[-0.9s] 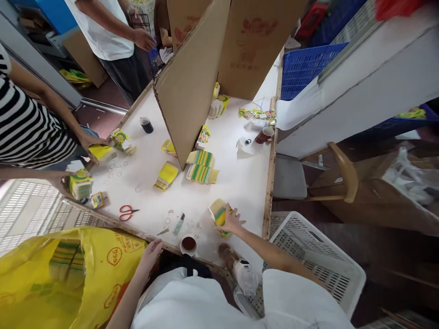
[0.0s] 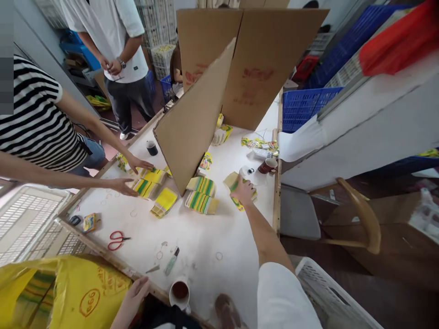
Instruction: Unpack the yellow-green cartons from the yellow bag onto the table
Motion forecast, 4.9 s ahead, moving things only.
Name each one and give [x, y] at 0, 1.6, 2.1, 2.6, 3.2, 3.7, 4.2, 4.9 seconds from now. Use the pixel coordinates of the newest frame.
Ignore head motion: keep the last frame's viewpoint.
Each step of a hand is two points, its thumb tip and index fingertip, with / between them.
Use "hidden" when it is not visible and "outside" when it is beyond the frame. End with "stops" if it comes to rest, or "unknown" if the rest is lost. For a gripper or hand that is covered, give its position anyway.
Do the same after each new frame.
yellow plastic bag: [65, 294] outside hidden hidden outside outside stops
stack of yellow-green cartons: [239, 189] [222, 151] stops
stack of yellow-green cartons: hidden hidden hidden [90, 298] outside outside outside [156, 292]
stack of yellow-green cartons: hidden hidden hidden hidden hidden [84, 302] [168, 225] [190, 213]
right hand: [233, 194]/[242, 174] outside unknown

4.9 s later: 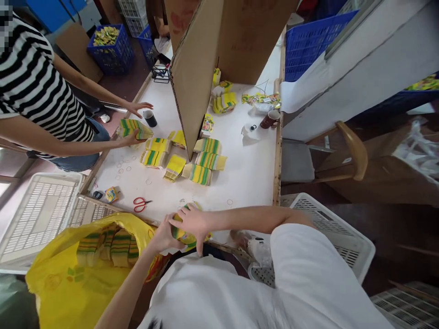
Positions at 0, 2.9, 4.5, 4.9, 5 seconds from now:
yellow plastic bag: [93, 270] hidden hidden [81, 249] [81, 249]
stack of yellow-green cartons: [187, 227] [209, 147] stops
crumpled white tissue: [250, 133] [250, 133] [245, 139] [211, 167] [176, 186]
left hand: [182, 245]/[178, 217] [143, 250]/[134, 249] [144, 159]/[143, 161] unknown

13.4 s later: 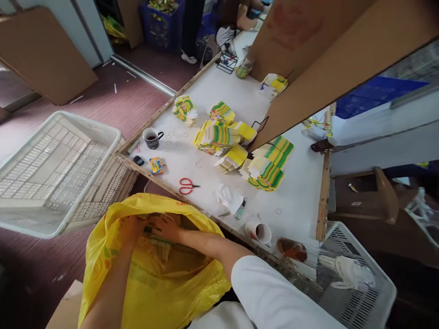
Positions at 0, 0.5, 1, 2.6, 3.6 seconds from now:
yellow plastic bag: [154, 260] [154, 260] [154, 260] [154, 260] [165, 249]
stack of yellow-green cartons: [163, 239] [197, 265] [201, 152] [208, 137] [208, 137]
stack of yellow-green cartons: hidden hidden [198, 185] [249, 133] [243, 140]
right hand: [161, 232]/[154, 230] [215, 274]/[179, 244] [205, 161]/[205, 143] [233, 144]/[239, 131] [183, 213]/[179, 206]

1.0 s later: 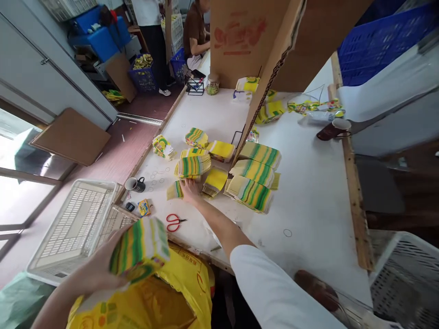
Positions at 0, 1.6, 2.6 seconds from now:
yellow plastic bag: [154, 292] [154, 292] [147, 303]
stack of yellow-green cartons: [178, 189] [182, 173] [182, 173]
stack of yellow-green cartons: [139, 249] [215, 160] [209, 171]
left hand: [124, 273]/[130, 227] [173, 225]/[174, 216] [154, 272]/[148, 267]
right hand: [182, 199]/[179, 180] [211, 170]/[214, 155] [165, 259]/[164, 251]

